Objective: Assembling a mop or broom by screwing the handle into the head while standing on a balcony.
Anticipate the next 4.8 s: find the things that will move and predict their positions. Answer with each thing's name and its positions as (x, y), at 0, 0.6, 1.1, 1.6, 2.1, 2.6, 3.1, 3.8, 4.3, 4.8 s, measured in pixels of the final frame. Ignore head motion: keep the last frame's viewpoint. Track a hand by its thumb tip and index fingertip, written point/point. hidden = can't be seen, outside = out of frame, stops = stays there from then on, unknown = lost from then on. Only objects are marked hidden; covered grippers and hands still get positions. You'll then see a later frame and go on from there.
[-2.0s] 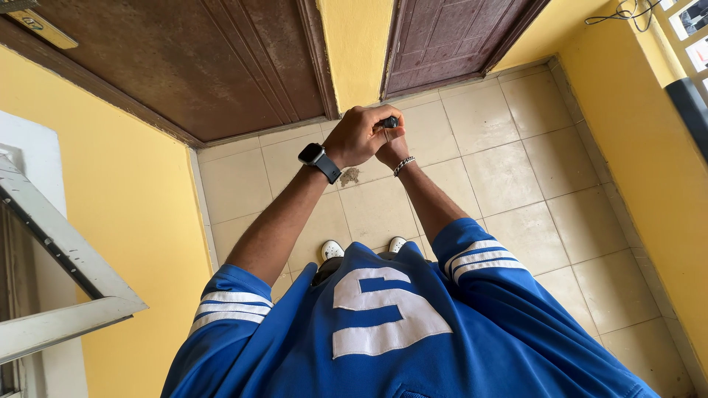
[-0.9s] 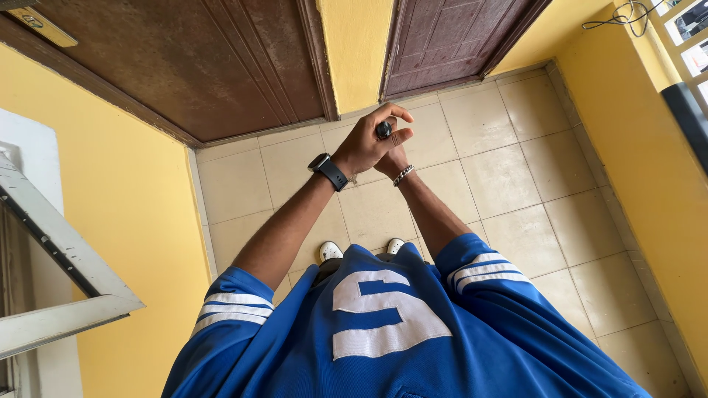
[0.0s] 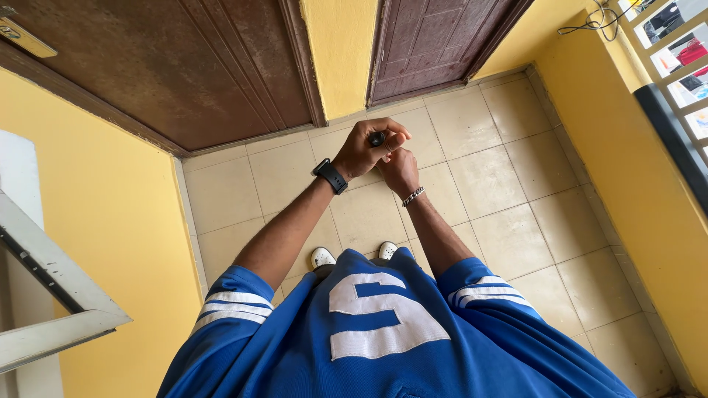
broom with patterned red handle and pink head: (384, 153) (386, 165) (372, 158) (355, 151) (378, 150) (352, 153) (358, 150) (374, 149) (373, 141) (387, 164)
left hand: (404, 140)/(406, 142) (405, 135)/(403, 149) (390, 122)/(385, 138) (379, 107)/(378, 119) (390, 115)/(386, 131) (365, 110)/(358, 128) (377, 108)/(371, 124) (396, 107)/(387, 123) (394, 97)/(387, 113) (396, 134)/(387, 149)
right hand: (375, 157)/(383, 155) (379, 171)/(384, 162) (367, 166)/(373, 162) (347, 157)/(350, 155) (375, 158)/(379, 153) (349, 163)/(354, 159) (352, 157)/(355, 150) (369, 159)/(374, 155) (368, 150)/(374, 146) (383, 170)/(389, 165)

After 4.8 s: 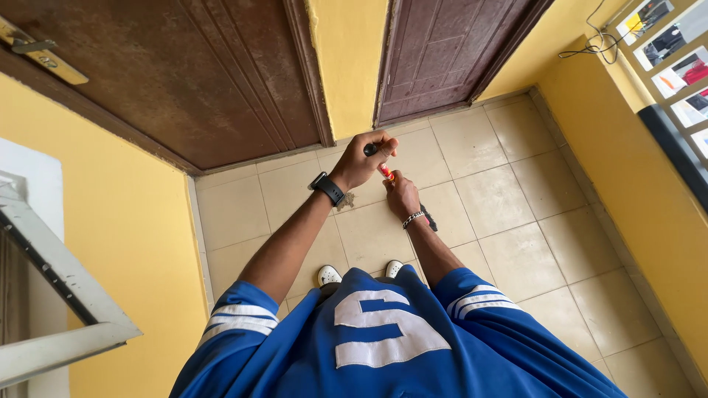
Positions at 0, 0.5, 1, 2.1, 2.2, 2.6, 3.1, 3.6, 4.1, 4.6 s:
broom with patterned red handle and pink head: (388, 175) (352, 168) (355, 167) (404, 180) (401, 178) (382, 167) (387, 169) (389, 167) (386, 166) (375, 163)
left hand: (396, 145)/(388, 159) (356, 124)/(350, 142) (369, 133)/(363, 145) (414, 154)/(406, 159) (412, 153)/(404, 157) (394, 146)/(382, 144) (399, 151)/(391, 146) (403, 148)/(397, 142) (392, 155)/(383, 149) (382, 143)/(374, 142)
right hand: (385, 181)/(391, 177) (349, 176)/(356, 171) (352, 174)/(359, 172) (399, 185)/(404, 183) (395, 184)/(401, 181) (378, 172)/(380, 166) (382, 173)/(385, 166) (383, 172)/(385, 169) (380, 165)/(379, 163) (368, 162)/(370, 152)

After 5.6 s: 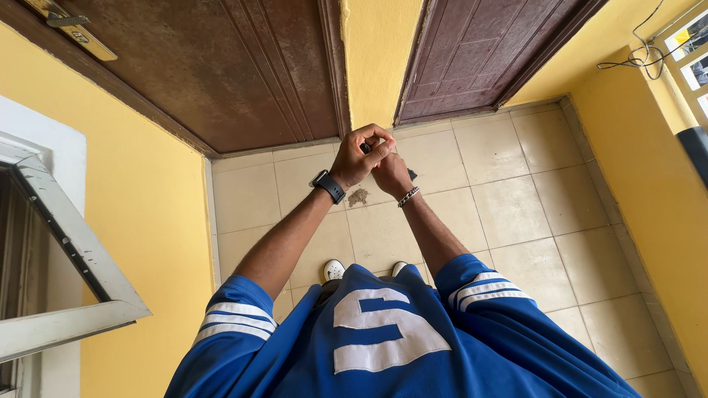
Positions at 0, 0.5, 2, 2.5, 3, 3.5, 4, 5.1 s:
broom with patterned red handle and pink head: (382, 158) (383, 159) (429, 175) (406, 170) (391, 169) (412, 169) (390, 162) (406, 179)
left hand: (394, 146)/(391, 145) (397, 145)/(394, 142) (446, 154)/(444, 140) (418, 143)/(423, 148) (412, 133)/(416, 138) (430, 138)/(438, 142) (404, 134)/(410, 139) (421, 144)/(428, 149)
right hand: (372, 161)/(370, 150) (371, 159)/(372, 153) (413, 174)/(422, 177) (396, 171)/(401, 175) (376, 165)/(379, 164) (400, 166)/(399, 166) (382, 161)/(385, 165) (394, 183)/(398, 178)

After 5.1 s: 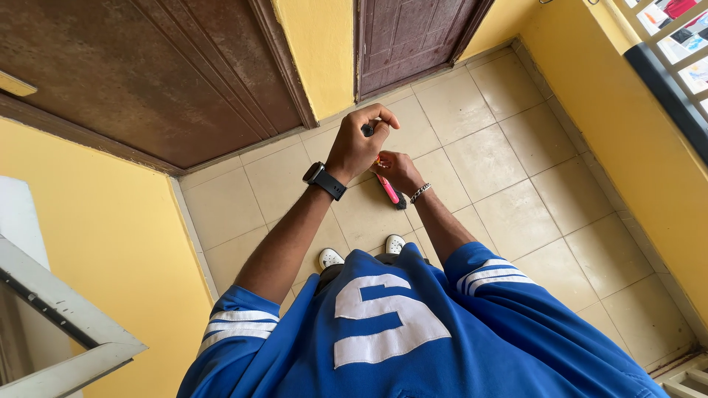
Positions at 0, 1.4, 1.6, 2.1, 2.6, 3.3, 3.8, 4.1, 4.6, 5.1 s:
broom with patterned red handle and pink head: (381, 163) (390, 162) (374, 160) (374, 156) (419, 161) (391, 154) (392, 164) (401, 159) (402, 154) (390, 146)
left hand: (386, 125)/(395, 129) (390, 130)/(402, 128) (376, 123)/(386, 123) (399, 118)/(403, 108) (425, 141)/(425, 139) (404, 134)/(399, 134) (415, 145)/(418, 133) (423, 141)/(427, 127) (404, 137)/(411, 128) (397, 110)/(387, 107)
right hand: (371, 167)/(374, 161) (390, 173)/(396, 169) (372, 170)/(380, 167) (364, 155)/(366, 147) (416, 163)/(417, 160) (383, 155)/(384, 153) (387, 159)/(387, 157) (399, 152)/(399, 150) (397, 158)/(398, 149) (404, 132)/(403, 108)

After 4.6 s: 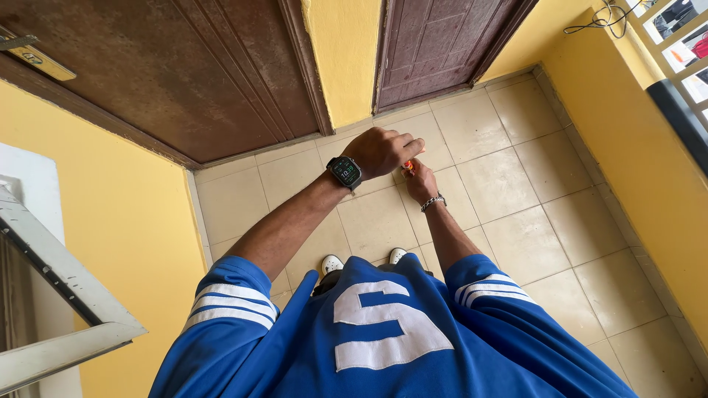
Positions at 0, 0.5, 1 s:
broom with patterned red handle and pink head: (408, 166) (396, 156) hidden
left hand: (410, 149)/(418, 140) (405, 122)/(396, 119) (400, 125)/(389, 125)
right hand: (404, 170)/(405, 162) (411, 145)/(412, 122) (367, 142)/(350, 142)

